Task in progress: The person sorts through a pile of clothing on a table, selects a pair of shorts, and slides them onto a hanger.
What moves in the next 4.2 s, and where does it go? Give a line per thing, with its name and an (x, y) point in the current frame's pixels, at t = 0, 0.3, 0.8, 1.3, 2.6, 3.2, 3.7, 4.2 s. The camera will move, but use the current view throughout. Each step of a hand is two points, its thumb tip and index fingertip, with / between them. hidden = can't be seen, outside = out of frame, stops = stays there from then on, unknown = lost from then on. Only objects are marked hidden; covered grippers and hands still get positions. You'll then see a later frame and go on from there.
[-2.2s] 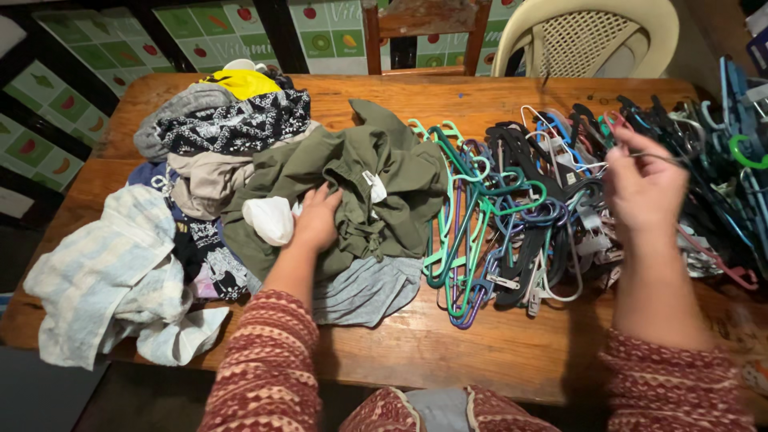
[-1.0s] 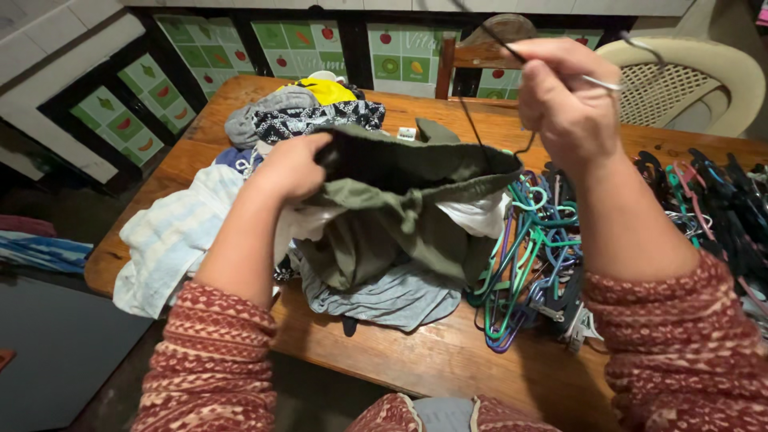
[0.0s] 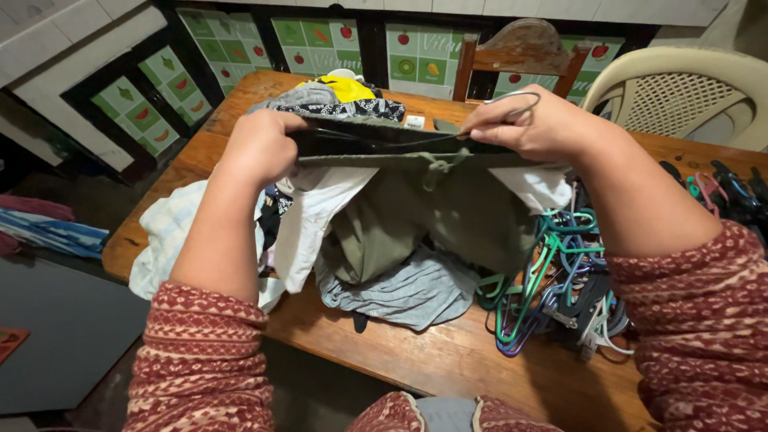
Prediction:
olive green shorts with white pockets: (414, 210) (430, 210) (456, 207) (457, 208) (438, 185) (430, 64) (446, 108) (406, 131)
thin black hanger with metal hook: (462, 134) (460, 122) (490, 149) (494, 121) (467, 57) hidden hidden hidden
left hand: (290, 158)/(307, 129) (378, 150)/(367, 123) (350, 166)/(338, 149) (341, 156)/(343, 140) (301, 106)/(295, 95) (385, 221)/(370, 170) (368, 162)/(389, 154) (277, 143)/(297, 140)
right hand: (476, 137)/(464, 132) (465, 126)/(461, 124) (494, 145)/(498, 149) (496, 117)/(501, 125) (551, 125)/(561, 74) unknown

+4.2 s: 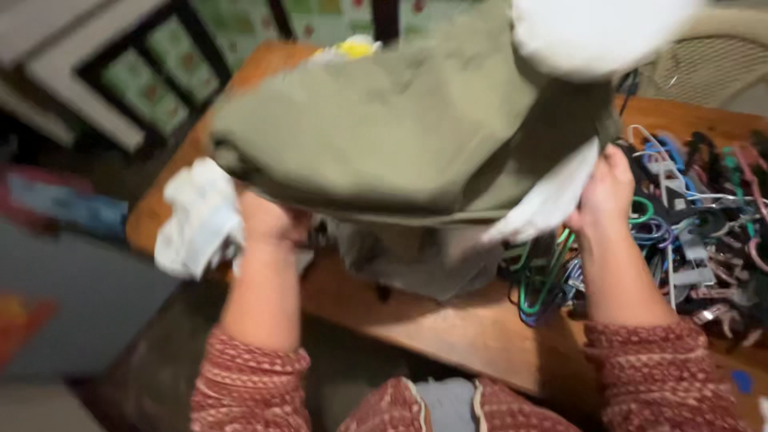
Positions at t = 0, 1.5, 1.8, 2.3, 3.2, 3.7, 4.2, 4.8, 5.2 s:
olive green shorts with white pockets: (420, 132) (150, 320) (111, 325) (92, 310) (155, 265) (223, 220) (229, 227) (219, 236) (219, 236)
thin black hanger with metal hook: hidden (31, 292) outside outside (6, 189) (247, 131) (275, 170) stops
pale blue and white striped towel: (198, 218) (217, 194) (226, 216) (307, 140) (294, 104) stops
black and white checked garment: hidden hidden (169, 158) (169, 158) (226, 151) (239, 121) (253, 132) (278, 148) (281, 143)
left hand: (293, 146)/(312, 143) outside outside outside outside (231, 122)/(228, 119) (279, 227)/(271, 197) (301, 195)/(283, 172) (299, 167)/(294, 174)
right hand: (584, 153)/(582, 150) (206, 250)/(186, 227) (263, 214)/(263, 209) (352, 149)/(348, 134) (254, 202)/(249, 197) (297, 182)/(283, 169) (301, 187)/(288, 173) (332, 194)/(313, 166) (367, 210)/(378, 147)

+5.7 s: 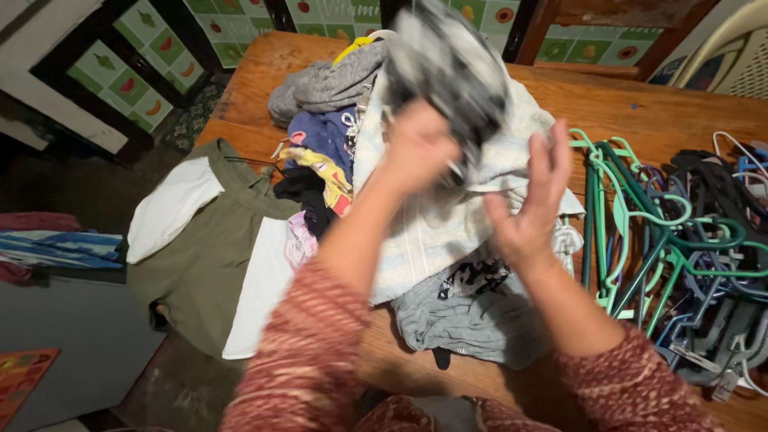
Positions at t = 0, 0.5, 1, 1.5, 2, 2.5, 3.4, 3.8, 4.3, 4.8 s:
pale blue and white striped towel: (462, 192) (462, 192) (495, 161) (514, 139) (479, 160) (476, 232) stops
black and white checked garment: (446, 78) (557, 140) (612, 178) (567, 222) stops
white mug: (391, 28) (391, 28) (391, 28) (391, 28) (391, 28) (391, 28) (336, 18) (325, 28) stops
heather gray garment: (324, 86) (324, 86) (324, 86) (324, 86) (337, 88) (332, 100) (337, 93) (365, 116) (434, 96) (387, 79)
bright yellow garment with dark stripes: (354, 49) (354, 49) (354, 49) (354, 49) (386, 52) (371, 61) (371, 61) (392, 56) (475, 45) (475, 51)
black and white paisley garment: hidden (393, 138) (424, 141) (400, 187) (375, 160) (364, 133) (364, 133) (393, 162) (446, 187) (406, 163)
beige drawstring shorts: (418, 124) (418, 124) (440, 86) (453, 92) (422, 132) (402, 113) (402, 113) (444, 99) hidden hidden
navy printed garment: (324, 134) (324, 134) (356, 129) (347, 136) (339, 148) (333, 142) (312, 118) (341, 120) (436, 134) (387, 115)
pale yellow printed garment: (322, 172) (322, 172) (376, 175) (348, 189) (334, 187) (319, 174) (319, 174) (337, 189) (398, 197) (359, 165)
small black garment: (306, 196) (332, 201) (333, 197) (362, 220) (362, 220) (362, 220) (356, 216) (354, 214) (400, 238) (360, 204)
pink printed garment: (300, 240) (321, 247) (372, 225) (355, 238) hidden hidden hidden hidden (366, 234) (288, 192)
left hand: (451, 153)/(444, 147) (380, 229)/(343, 203) (425, 209)/(413, 192) (325, 178)/(303, 151) (358, 112)/(349, 118) (351, 129)/(344, 133) (354, 132)/(344, 136) (358, 167)/(335, 127) (438, 158)/(421, 125) (308, 236)/(296, 227)
right hand: (473, 196)/(515, 139) (579, 166)/(601, 140) (638, 243)/(646, 236) (603, 211)/(627, 187) (449, 121)/(457, 109) (425, 24)/(435, 29) (390, 35)/(395, 29) (495, 83)/(511, 72) unknown

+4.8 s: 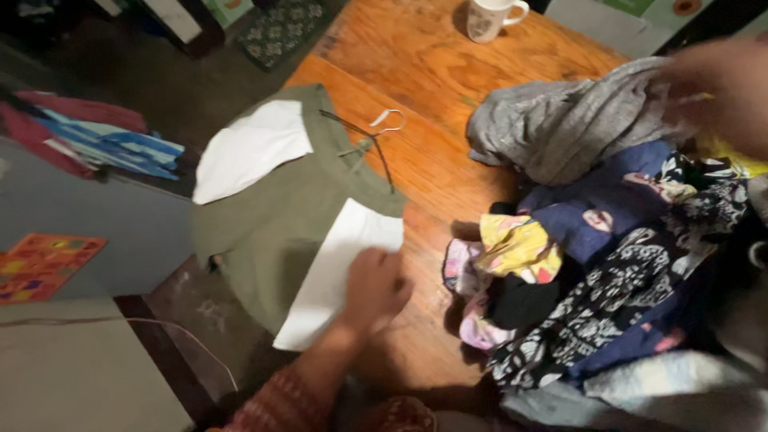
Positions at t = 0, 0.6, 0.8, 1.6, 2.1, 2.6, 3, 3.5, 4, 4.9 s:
olive green shorts with white pockets: (288, 210) (296, 211) (255, 213) (335, 198) (329, 196) stops
thin black hanger with metal hook: (372, 136) (354, 129) (363, 118) (400, 74) (403, 98) stops
pale blue and white striped towel: (666, 384) (666, 384) (666, 384) (666, 384) (666, 384) (666, 384) outside outside outside outside
black and white checked garment: outside outside outside outside outside outside (763, 405) (766, 417) outside outside
left hand: (410, 280)/(399, 267) (320, 338)/(318, 329) (281, 345)/(272, 333) (371, 307)/(373, 266) (393, 313)/(400, 264) (521, 337)/(530, 279) (693, 344)/(724, 299) outside outside (764, 349)/outside
right hand: (651, 125)/(646, 111) (362, 189)/(365, 177) (258, 207)/(259, 195) (439, 134)/(443, 131) (415, 171)/(428, 137) (606, 359)/(604, 344) outside outside unknown

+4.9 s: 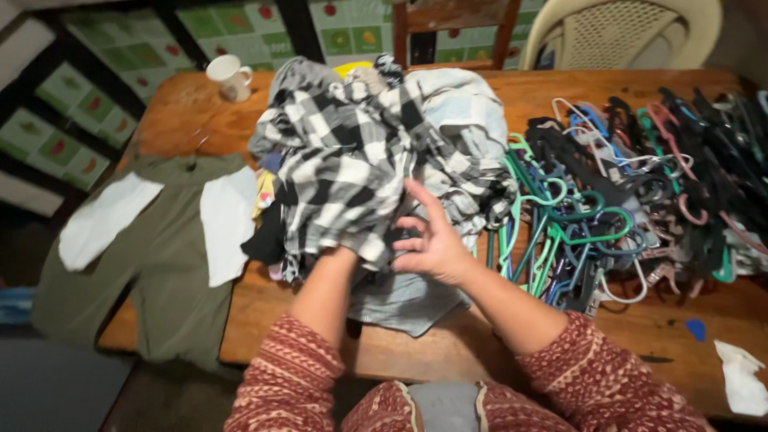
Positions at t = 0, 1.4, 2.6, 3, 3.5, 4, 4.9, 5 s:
black and white checked garment: (360, 168) (387, 199) (463, 239) (474, 246) (453, 233) (456, 240) (492, 247) (499, 252)
left hand: (347, 171)/(372, 165) (361, 198)/(366, 183) (412, 229)/(397, 193) (394, 220)/(405, 208) (429, 202)/(429, 193) (439, 261)/(435, 251) (502, 311)/(513, 260) (516, 319)/(527, 264)
right hand: (397, 257)/(410, 189) (468, 205)/(471, 170) (508, 197)/(477, 183) (561, 237)/(504, 185) (457, 259)/(451, 248) (463, 248)/(476, 211) (463, 234)/(453, 218) (469, 233)/(459, 216)

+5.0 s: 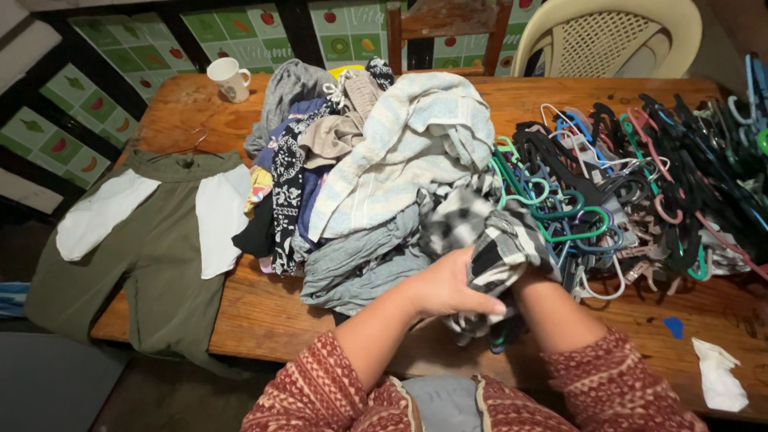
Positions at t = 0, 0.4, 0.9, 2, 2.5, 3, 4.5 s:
black and white checked garment: (486, 246) (496, 241) (458, 230) (429, 253) (439, 235) (425, 254) (377, 194)
left hand: (502, 311)/(514, 258) (487, 265)/(487, 246) (401, 200)/(381, 202) (416, 230)/(409, 197) (400, 215)/(391, 213) (414, 185)/(409, 192) (400, 229)/(391, 185)
right hand: (460, 229)/(451, 213) (474, 236)/(470, 219) (564, 174)/(553, 178) (445, 231)/(447, 210) (528, 158)/(529, 162) (457, 244)/(449, 239) (444, 277)/(464, 269)

